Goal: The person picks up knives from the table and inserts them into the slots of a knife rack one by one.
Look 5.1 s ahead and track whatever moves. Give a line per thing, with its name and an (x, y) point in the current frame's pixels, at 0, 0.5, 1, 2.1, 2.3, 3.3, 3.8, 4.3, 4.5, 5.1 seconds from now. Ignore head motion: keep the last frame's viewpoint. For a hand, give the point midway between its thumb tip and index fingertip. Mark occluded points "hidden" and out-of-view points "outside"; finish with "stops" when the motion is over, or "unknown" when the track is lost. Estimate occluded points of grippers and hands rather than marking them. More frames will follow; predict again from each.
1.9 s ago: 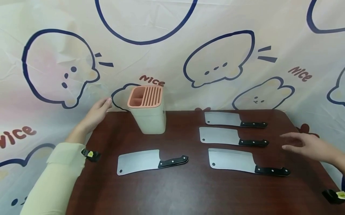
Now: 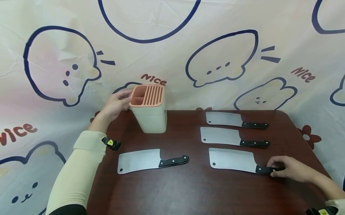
steel cleaver with black handle: (246, 162) (249, 161) (253, 158) (244, 144) (244, 142) (220, 120) (210, 111) (203, 111) (201, 111) (195, 113)
left hand: (130, 93) (130, 93) (129, 93) (130, 93) (127, 87) (164, 91) (191, 99) (198, 98) (197, 97) (192, 97)
right hand: (266, 172) (271, 168) (277, 162) (267, 130) (263, 121) (225, 93) (210, 83) (199, 85) (196, 86) (196, 84)

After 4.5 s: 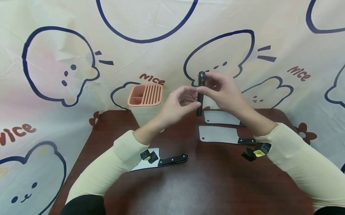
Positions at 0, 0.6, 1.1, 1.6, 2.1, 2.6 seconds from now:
steel cleaver with black handle: (199, 110) (193, 112) (181, 107) (168, 93) (152, 66) (144, 53)
left hand: (195, 96) (190, 96) (176, 90) (161, 72) (142, 41) (131, 28)
right hand: (194, 85) (194, 83) (213, 108) (238, 131) (254, 146) (254, 145)

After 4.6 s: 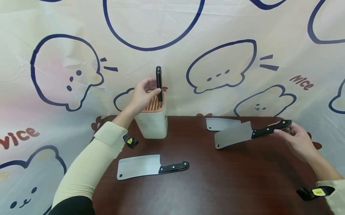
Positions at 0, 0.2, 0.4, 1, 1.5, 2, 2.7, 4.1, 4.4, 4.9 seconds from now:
steel cleaver with black handle: (247, 133) (248, 131) (248, 129) (251, 123) (244, 122) (229, 121) (219, 120) (203, 120) (194, 123) (175, 121)
left hand: (157, 85) (158, 88) (158, 90) (153, 88) (167, 91) (189, 93) (217, 103) (203, 104) (192, 106) (170, 103)
right hand: (271, 131) (270, 126) (270, 121) (271, 110) (253, 102) (235, 100) (224, 96) (228, 99) (232, 104) (244, 113)

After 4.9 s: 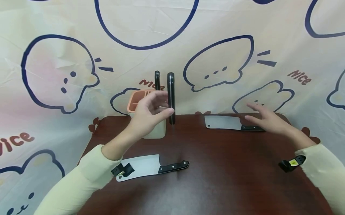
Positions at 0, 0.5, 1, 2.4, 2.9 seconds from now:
steel cleaver with black handle: (172, 121) (155, 117) (144, 111) (133, 65) (134, 61)
left hand: (167, 103) (147, 97) (134, 90) (120, 41) (122, 37)
right hand: (242, 110) (247, 121) (247, 129) (249, 134) (253, 135)

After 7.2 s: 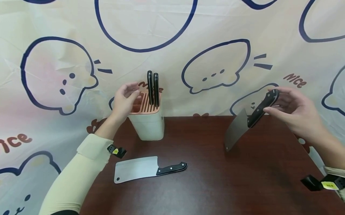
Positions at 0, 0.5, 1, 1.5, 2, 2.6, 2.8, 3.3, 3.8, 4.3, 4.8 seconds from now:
steel cleaver with black handle: (245, 122) (235, 125) (222, 126) (213, 123) (204, 122) (199, 122) (198, 123) (196, 125) (190, 124) (181, 124) (173, 124)
left hand: (135, 87) (140, 89) (160, 95) (177, 102) (191, 108) (197, 111) (198, 112) (197, 111) (189, 110) (178, 110) (169, 110)
right hand: (263, 101) (247, 104) (229, 102) (217, 98) (206, 97) (201, 94) (198, 95) (198, 94) (199, 102) (194, 119) (191, 129)

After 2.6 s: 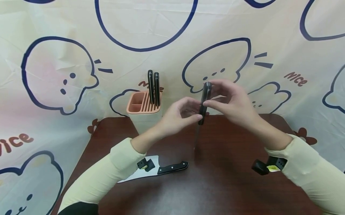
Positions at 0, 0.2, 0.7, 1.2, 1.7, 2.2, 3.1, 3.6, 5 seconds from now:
steel cleaver with black handle: (201, 121) (199, 122) (197, 124) (191, 123) (183, 123) (174, 123) (160, 120) (151, 116) (139, 95)
left hand: (198, 110) (199, 111) (198, 110) (190, 109) (179, 109) (170, 109) (153, 104) (144, 100) (131, 76)
right hand: (202, 94) (199, 95) (199, 93) (200, 102) (195, 119) (192, 129) (184, 147) (179, 156) (171, 168)

